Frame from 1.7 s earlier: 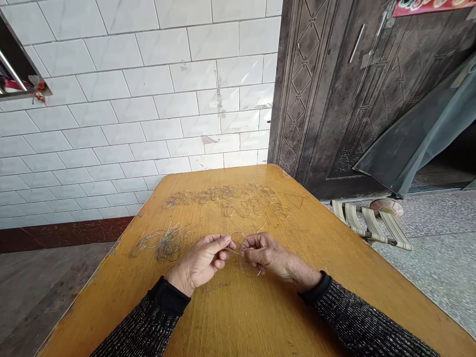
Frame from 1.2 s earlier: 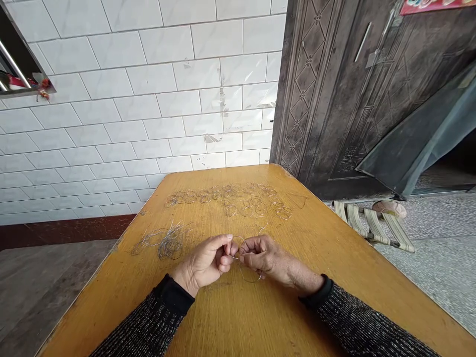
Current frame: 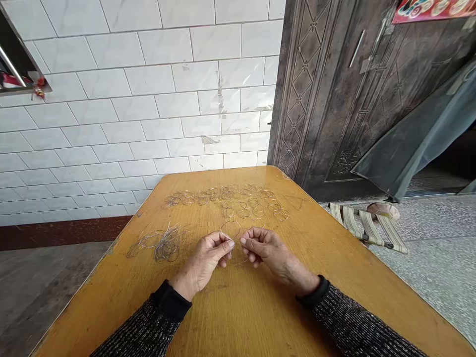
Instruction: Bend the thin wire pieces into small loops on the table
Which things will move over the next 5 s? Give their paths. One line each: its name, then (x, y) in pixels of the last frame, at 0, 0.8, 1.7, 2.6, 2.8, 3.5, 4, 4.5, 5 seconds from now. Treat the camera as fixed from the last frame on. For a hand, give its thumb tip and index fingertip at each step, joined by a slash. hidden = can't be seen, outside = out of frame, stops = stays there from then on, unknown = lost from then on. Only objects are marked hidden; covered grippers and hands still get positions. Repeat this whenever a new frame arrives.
thin wire piece: (237, 248) (238, 248) (234, 243) (237, 243) (237, 241) (240, 258) (241, 253) (244, 249) (245, 248)
left hand: (235, 242)/(232, 248) (238, 245)/(236, 251) (232, 238)/(232, 245) (234, 242)/(233, 238) (234, 242)/(230, 237) (237, 253)/(239, 254) (236, 249)/(240, 248) (239, 253)/(239, 247) (241, 254)/(239, 253)
right hand: (240, 238)/(244, 245) (237, 241)/(244, 247) (243, 250)/(235, 244) (243, 239)/(244, 241) (243, 240)/(243, 243) (243, 234)/(244, 237) (239, 248)/(244, 253) (243, 236)/(251, 246) (245, 237)/(252, 246)

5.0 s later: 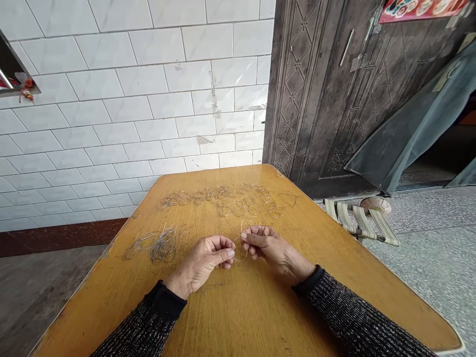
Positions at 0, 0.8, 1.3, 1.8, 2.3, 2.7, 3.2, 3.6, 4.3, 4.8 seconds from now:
thin wire piece: (239, 246) (235, 241) (233, 236) (230, 249) (259, 230) (262, 232) (258, 236) (258, 238) (258, 238) hidden
left hand: (235, 253)/(234, 251) (230, 244)/(228, 249) (230, 242)/(229, 246) (226, 237)/(225, 241) (222, 235)/(223, 233) (224, 239)/(226, 239) (172, 219)/(178, 218) (172, 250)/(173, 245) (143, 241)/(143, 233) (141, 242)/(143, 242)
right hand: (239, 235)/(246, 244) (239, 230)/(242, 241) (234, 236)/(240, 245) (235, 246)/(239, 254) (267, 216)/(265, 220) (267, 223)/(269, 230) (256, 223)/(266, 235) (255, 223)/(262, 236) (254, 227)/(261, 239) (253, 228)/(263, 241)

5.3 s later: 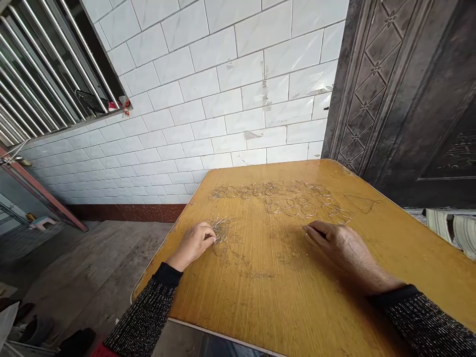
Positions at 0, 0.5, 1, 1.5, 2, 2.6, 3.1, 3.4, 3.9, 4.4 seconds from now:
thin wire piece: (218, 233) (218, 229) (251, 218) (282, 234) (287, 239) (286, 239) (276, 238) (278, 238) (286, 241) (290, 237)
left hand: (216, 238)/(216, 244) (214, 222)/(213, 227) (246, 229)/(245, 233) (278, 251)/(281, 259) (279, 238)/(281, 243) (278, 237)/(278, 243) (272, 231)/(269, 236) (272, 232)/(270, 237) (279, 242)/(277, 248) (269, 231)/(269, 238)
right hand: (307, 228)/(316, 242) (306, 228)/(317, 243) (303, 226)/(312, 243) (294, 232)/(289, 237) (289, 239)/(290, 239) (290, 230)/(299, 241) (286, 249)/(282, 247) (289, 243)/(285, 248) (299, 223)/(303, 232) (304, 220)/(310, 229)

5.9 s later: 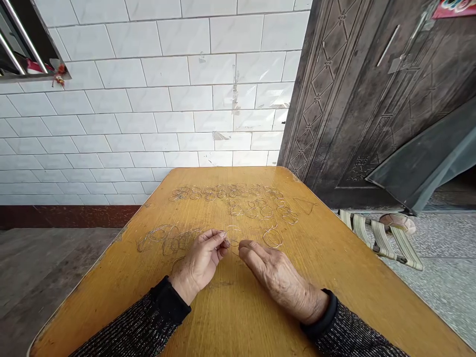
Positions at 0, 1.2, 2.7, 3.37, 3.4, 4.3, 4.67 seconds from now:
thin wire piece: (234, 236) (246, 231) (243, 237) (241, 236) (242, 235) (255, 230) (253, 225)
left hand: (228, 236)/(225, 237) (227, 247)/(225, 249) (243, 249)/(239, 250) (235, 239)/(232, 243) (234, 237)/(231, 242) (249, 229)/(248, 233) (247, 230)/(244, 233)
right hand: (249, 259)/(237, 260) (282, 216)/(280, 222) (258, 239)/(250, 236) (249, 238)/(246, 241) (249, 237)/(245, 240) (264, 224)/(261, 228) (262, 222)/(260, 231)

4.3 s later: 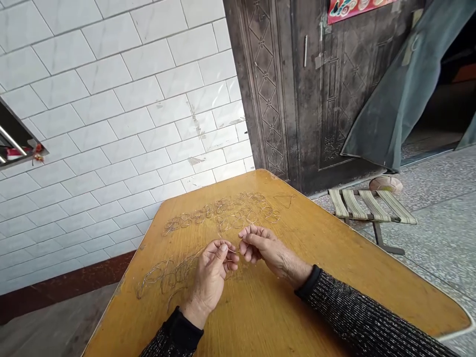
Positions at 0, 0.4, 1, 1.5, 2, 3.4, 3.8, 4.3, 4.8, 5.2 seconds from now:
thin wire piece: (234, 245) (233, 240) (231, 242) (232, 240) (238, 264) (236, 261) (236, 263) (235, 261) stops
left hand: (228, 246)/(230, 249) (228, 247)/(229, 250) (225, 249)/(227, 247) (227, 250)/(230, 247) (229, 263)/(234, 261) (229, 256)/(235, 257) (230, 258)/(235, 261) (230, 256)/(235, 262) (221, 251)/(225, 255) (221, 252)/(227, 254)
right hand: (240, 236)/(241, 240) (238, 235)/(241, 244) (236, 239)/(238, 246) (235, 245)/(238, 252) (238, 259)/(242, 277) (235, 257)/(239, 264) (235, 259)/(238, 267) (234, 257)/(239, 263) (242, 250)/(240, 244) (234, 258)/(238, 258)

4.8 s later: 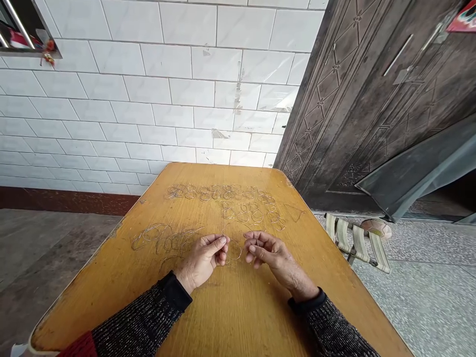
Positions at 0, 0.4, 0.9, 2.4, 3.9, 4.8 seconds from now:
left hand: (227, 239)/(228, 243) (227, 240)/(230, 242) (230, 244)/(233, 244) (231, 248)/(232, 259) (237, 273)/(237, 283) (241, 254)/(239, 248)
right hand: (250, 247)/(246, 239) (240, 251)/(239, 250) (240, 253)/(238, 253) (236, 249)/(240, 255) (255, 243)/(247, 243) (248, 236)/(250, 244)

